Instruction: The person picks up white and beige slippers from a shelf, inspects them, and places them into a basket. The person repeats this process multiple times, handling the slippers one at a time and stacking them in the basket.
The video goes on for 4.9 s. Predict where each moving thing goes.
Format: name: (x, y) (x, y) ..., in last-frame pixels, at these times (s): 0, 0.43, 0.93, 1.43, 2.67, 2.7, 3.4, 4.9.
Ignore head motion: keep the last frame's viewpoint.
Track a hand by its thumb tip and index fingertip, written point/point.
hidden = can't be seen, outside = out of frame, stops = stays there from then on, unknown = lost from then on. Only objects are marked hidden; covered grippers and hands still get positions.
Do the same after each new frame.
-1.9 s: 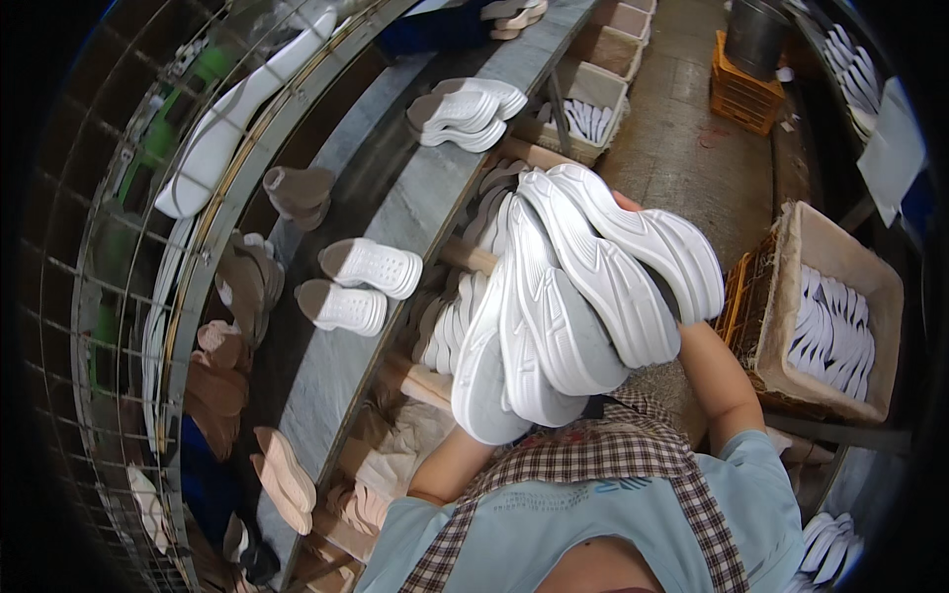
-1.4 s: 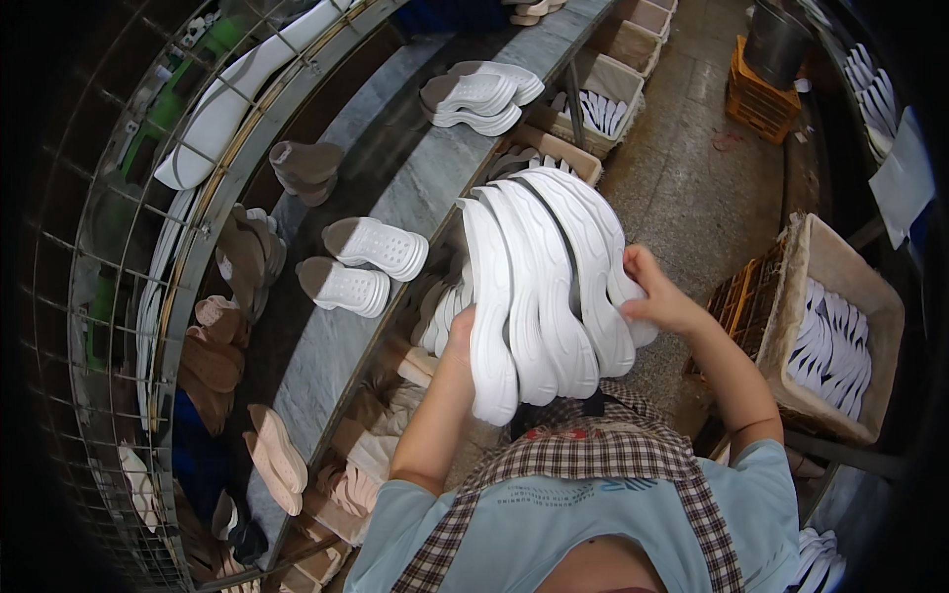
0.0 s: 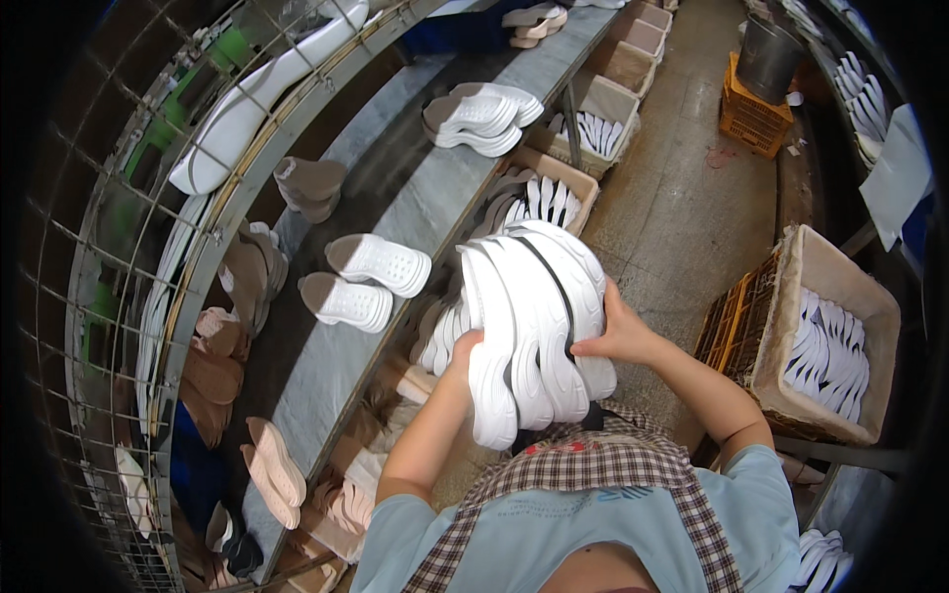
stack of white slipper soles: (534, 326) (539, 315) (574, 301) (576, 316) (557, 342) (559, 341) (611, 261) (639, 118)
white slipper soles, small bunch: hidden (622, 275) (662, 273) (584, 313) (560, 338) (562, 336) (616, 251) (654, 106)
thin red pen: hidden hidden hidden hidden hidden hidden (698, 224) (639, 42)
left hand: (488, 327)/(516, 309) (501, 297)/(543, 284) (527, 301)/(553, 276) (551, 299)/(559, 288) (534, 306)/(569, 310) (538, 303)/(574, 308) (600, 228)/(627, 232) (614, 99)/(606, 111)
right hand: (572, 353)/(597, 268) (642, 277)/(638, 239) (699, 265)/(655, 262) (612, 297)/(589, 293) (593, 422)/(592, 420) (600, 422)/(600, 420) (698, 227)/(690, 232) (653, 46)/(647, 41)

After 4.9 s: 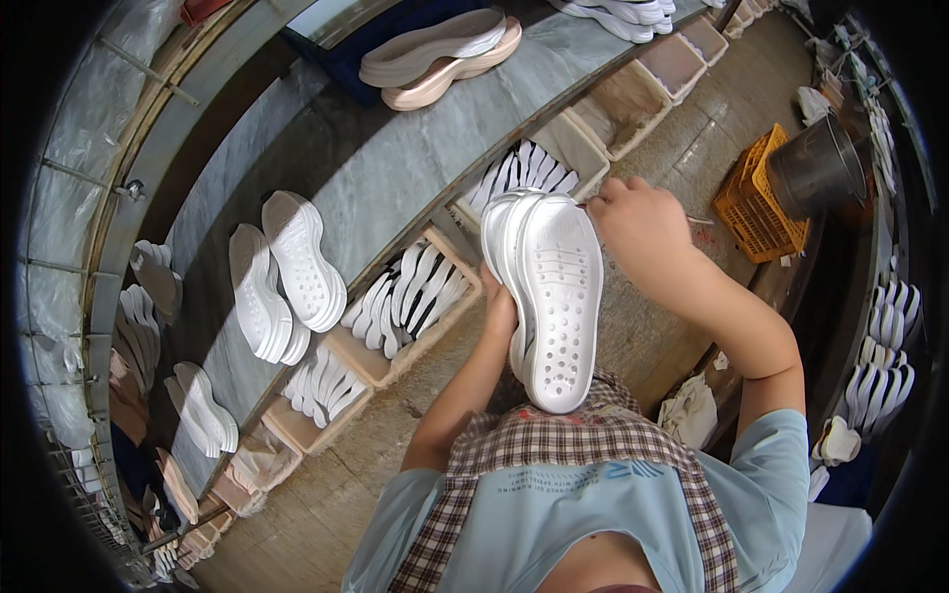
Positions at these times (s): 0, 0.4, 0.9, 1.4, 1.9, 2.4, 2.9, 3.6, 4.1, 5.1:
stack of white slipper soles: (534, 296) (530, 280) (522, 279) (490, 316) (448, 347) (436, 358) (433, 338) (443, 338) (452, 338) (453, 358)
white slipper soles, small bunch: (560, 302) (557, 292) (614, 282) (559, 161) (468, 111) (461, 115) stops
white slipper soles, small bunch: (433, 47) (433, 47) (433, 47) (433, 47) (433, 47) (430, 46) (558, 151) (591, 148) (626, 166) (537, 124)
thin red pen: (592, 205) (612, 266) (617, 209) (618, 156) (538, 109) hidden hidden (638, 196) (667, 211) (585, 153)
left hand: (503, 262)/(500, 248) (514, 255)/(503, 244) (510, 259)/(543, 254) (466, 283)/(497, 272) (423, 345)/(449, 330) (419, 354)/(444, 339) (419, 345)/(444, 331) (423, 343)/(449, 329) (432, 329)/(459, 315) unknown
right hand: (614, 227)/(608, 210) (587, 281)/(601, 245) (639, 287)/(655, 244) (590, 161)/(613, 140) (507, 113)/(506, 117) (434, 34)/(437, 48) (576, 161)/(583, 145) (605, 185)/(597, 174) (643, 182)/(633, 184) (559, 120)/(560, 138)

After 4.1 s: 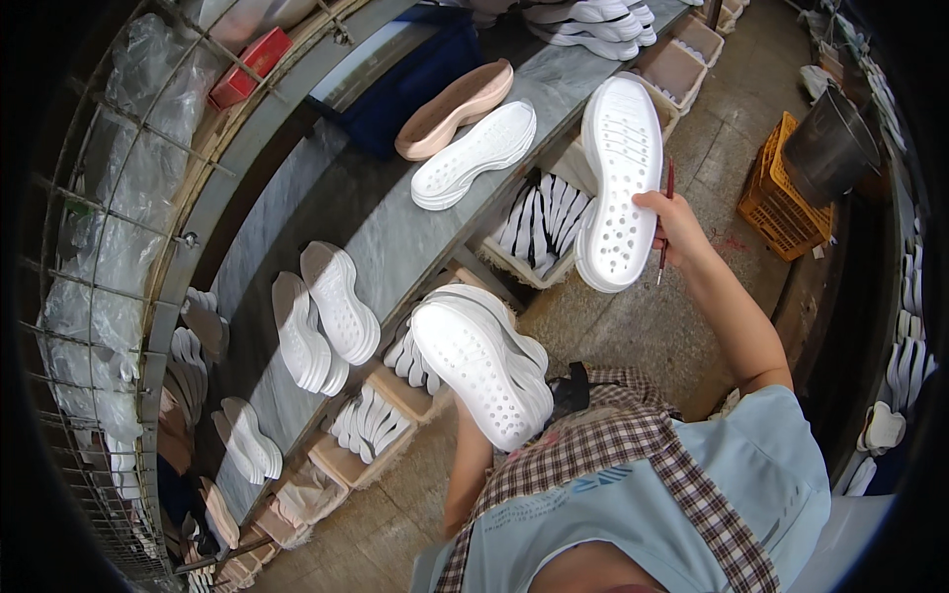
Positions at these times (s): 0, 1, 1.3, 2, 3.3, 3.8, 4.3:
stack of white slipper soles: (482, 366) (484, 385) (485, 391) hidden (430, 465) (403, 497) (349, 564)
white slipper soles, small bunch: (620, 184) (535, 158) (450, 98) stops
thin red pen: (666, 219) (583, 177) (502, 117) (533, 412) hidden hidden hidden
right hand: (637, 196)/(631, 200) (554, 150)/(559, 167) (475, 75)/(475, 104) (556, 422)/(562, 412) (454, 265)/(456, 279) (404, 473)/(403, 468) (348, 544)/(343, 526)

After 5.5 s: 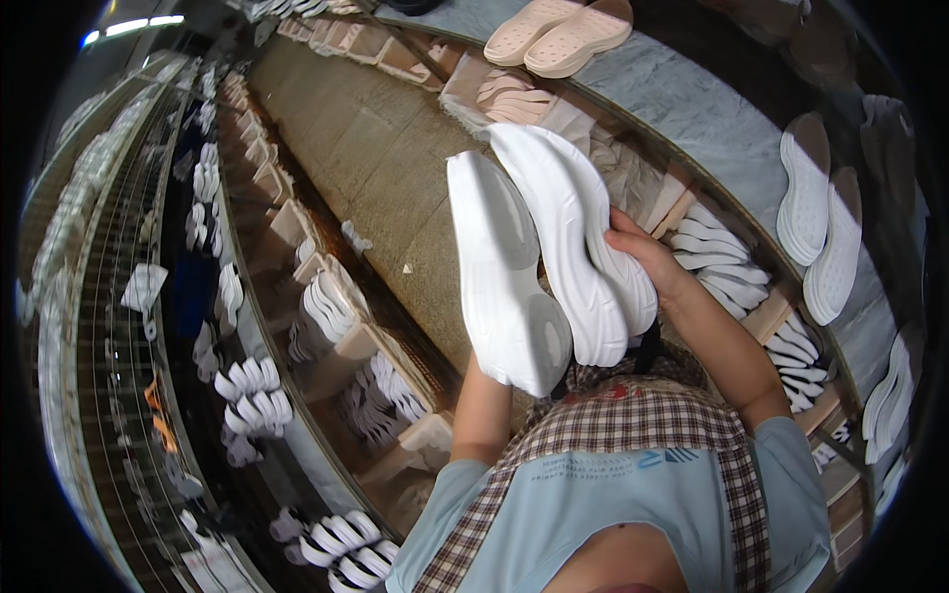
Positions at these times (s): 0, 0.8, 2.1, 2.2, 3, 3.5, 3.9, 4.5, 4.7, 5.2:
stack of white slipper soles: (549, 259) (590, 224) (692, 425) (691, 434) (681, 434) (596, 433) (626, 372) (773, 213) (769, 221) (775, 226)
short stack of white soles: (833, 245) (833, 245) (833, 245) (839, 254) (806, 192) stops
left hand: (473, 253)/(531, 227) (556, 166)/(576, 178) (772, 403)/(811, 354) (808, 332)/(847, 285) (642, 518)/(699, 513) (659, 402)/(660, 393) (655, 316)/(663, 302) (749, 198)/(761, 171) (739, 204)/(759, 190) (749, 220)/(772, 195)
right hand: (605, 230)/(581, 200) (641, 255)/(632, 222) (715, 461)/(712, 423) (710, 478)/(707, 434) (701, 459)/(709, 425) (623, 427)/(624, 403) (682, 386)/(670, 374) (599, 398)/(594, 397) (576, 394)/(571, 395) (611, 354)/(606, 353)

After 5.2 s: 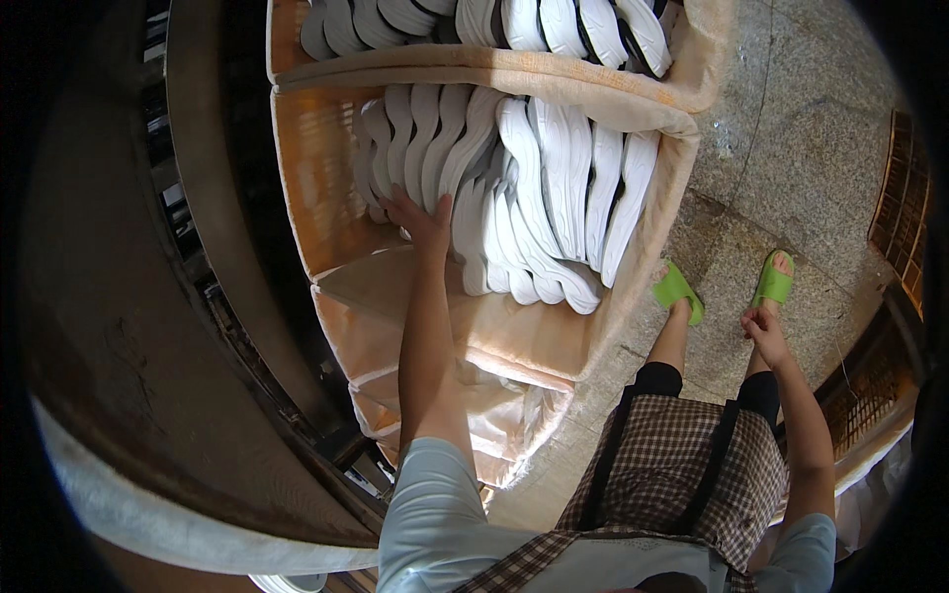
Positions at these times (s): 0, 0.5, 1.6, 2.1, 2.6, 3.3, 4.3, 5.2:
stack of white slipper soles: (427, 148) (465, 159) stops
stack of white gray-bottomed soles: (192, 371) (192, 371) (212, 358) (228, 343) (221, 355) outside outside outside
left hand: (451, 201)/(391, 189) (674, 465)/(688, 402) (192, 398)/(198, 380) (207, 386)/(218, 347) (224, 403)/(235, 374) outside outside outside
right hand: (745, 320)/(745, 321) (799, 351)/(801, 352) (770, 383)/(776, 368) (761, 395)/(770, 380) (587, 503)/(597, 484) outside/(434, 583) outside outside

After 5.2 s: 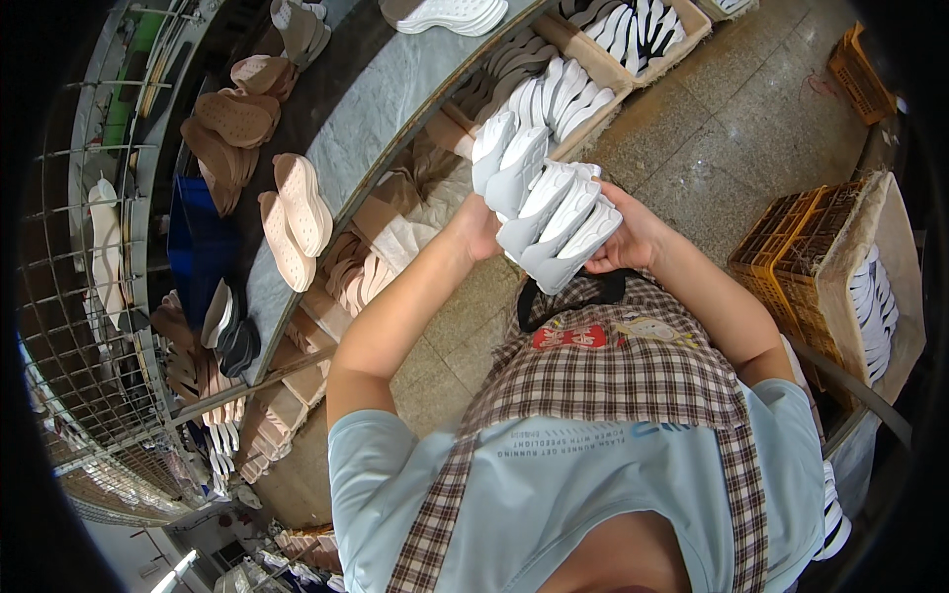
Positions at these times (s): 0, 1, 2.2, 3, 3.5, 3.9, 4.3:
stack of white gray-bottomed soles: (543, 205) (512, 155) (546, 126) (565, 168) (519, 158) (524, 163) (529, 169)
left hand: (510, 157)/(546, 166) (476, 164)/(511, 154) (484, 171)/(503, 158) (487, 162)/(525, 143) (477, 175)/(519, 158) (470, 190)/(520, 174) (454, 174)/(526, 155)
right hand: (594, 178)/(568, 215) (585, 177)/(616, 120) (607, 170)/(622, 92) (666, 143)/(626, 110) (630, 152)/(583, 79) (642, 158)/(587, 104) (675, 155)/(601, 128)

